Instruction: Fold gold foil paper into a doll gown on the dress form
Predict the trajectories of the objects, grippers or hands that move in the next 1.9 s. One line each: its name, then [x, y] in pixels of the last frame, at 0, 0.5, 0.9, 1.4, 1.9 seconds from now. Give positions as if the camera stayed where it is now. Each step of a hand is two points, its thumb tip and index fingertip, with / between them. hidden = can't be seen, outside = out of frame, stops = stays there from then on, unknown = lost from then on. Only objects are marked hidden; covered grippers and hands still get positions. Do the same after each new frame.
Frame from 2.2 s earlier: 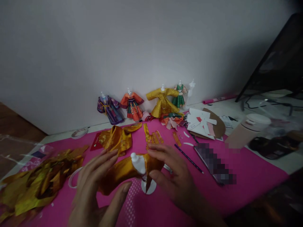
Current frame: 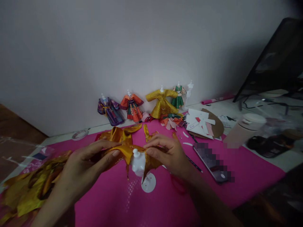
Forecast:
gold satin doll top: [129, 155] [129, 157] [129, 161] stops
left hand: [121, 152]/[123, 150] [121, 158]/[123, 154] [135, 167]/[134, 152] [138, 167]/[134, 157] [134, 163]/[136, 156]
right hand: [146, 152]/[143, 150] [147, 152]/[143, 151] [148, 151]/[143, 151] [153, 160]/[158, 164] [151, 159]/[149, 158]

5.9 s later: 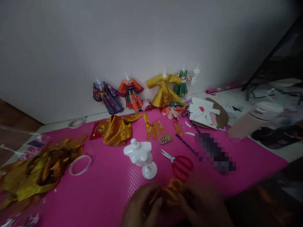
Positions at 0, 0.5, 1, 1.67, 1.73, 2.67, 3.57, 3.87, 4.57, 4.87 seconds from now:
gold satin doll top: [169, 192] [172, 190] [172, 192] [175, 194] [176, 194] [176, 196] [173, 191] [173, 190] stops
right hand: [182, 192]/[180, 197] [181, 193]/[177, 192] [183, 200]/[176, 198] [184, 201]/[183, 200] [183, 203]/[184, 201] [185, 189]/[186, 199] [177, 190]/[177, 193] [177, 189]/[177, 196] [179, 188]/[176, 191] [180, 187]/[177, 193]

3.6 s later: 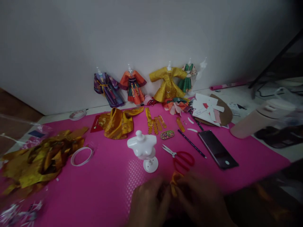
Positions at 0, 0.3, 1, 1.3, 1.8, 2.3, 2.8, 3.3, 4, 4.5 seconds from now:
gold satin doll top: [174, 185] [174, 184] [176, 183] [176, 184] [175, 183] [173, 182] stops
left hand: [167, 187]/[168, 199] [170, 188]/[170, 196] [169, 188]/[172, 196] [173, 189]/[175, 195] [171, 188]/[173, 200] [171, 188]/[171, 200] [169, 186]/[170, 200] [167, 185]/[167, 200] [164, 183]/[165, 195] [163, 181]/[164, 193]
right hand: [179, 184]/[178, 187] [179, 183]/[178, 190] [181, 183]/[178, 185] [182, 182]/[179, 187] [179, 183]/[178, 190] [179, 182]/[175, 187] [178, 183]/[174, 186] [177, 181]/[174, 188] [180, 185]/[175, 184] [185, 186]/[181, 188]

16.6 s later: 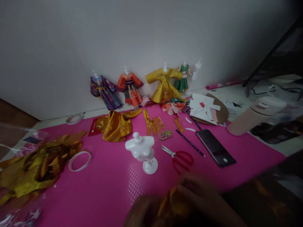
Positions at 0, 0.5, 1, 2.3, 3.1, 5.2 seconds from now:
gold satin doll top: [170, 204] [170, 204] [163, 198] [167, 195] [170, 195] [171, 197]
right hand: [177, 188]/[180, 196] [180, 186]/[182, 194] [172, 171]/[175, 179] [176, 193]/[175, 201] [175, 194]/[172, 198] [181, 195]/[177, 203]

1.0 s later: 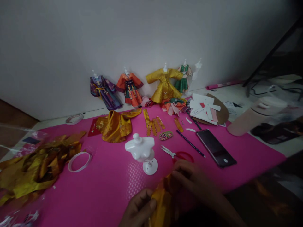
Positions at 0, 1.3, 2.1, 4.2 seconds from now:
gold satin doll top: [164, 199] [168, 196] [171, 196] [171, 199]
left hand: [156, 199]/[156, 200] [166, 202]/[165, 206] unknown
right hand: [173, 172]/[175, 180] [177, 194]/[175, 202] [175, 196]/[173, 200] [181, 196]/[178, 204]

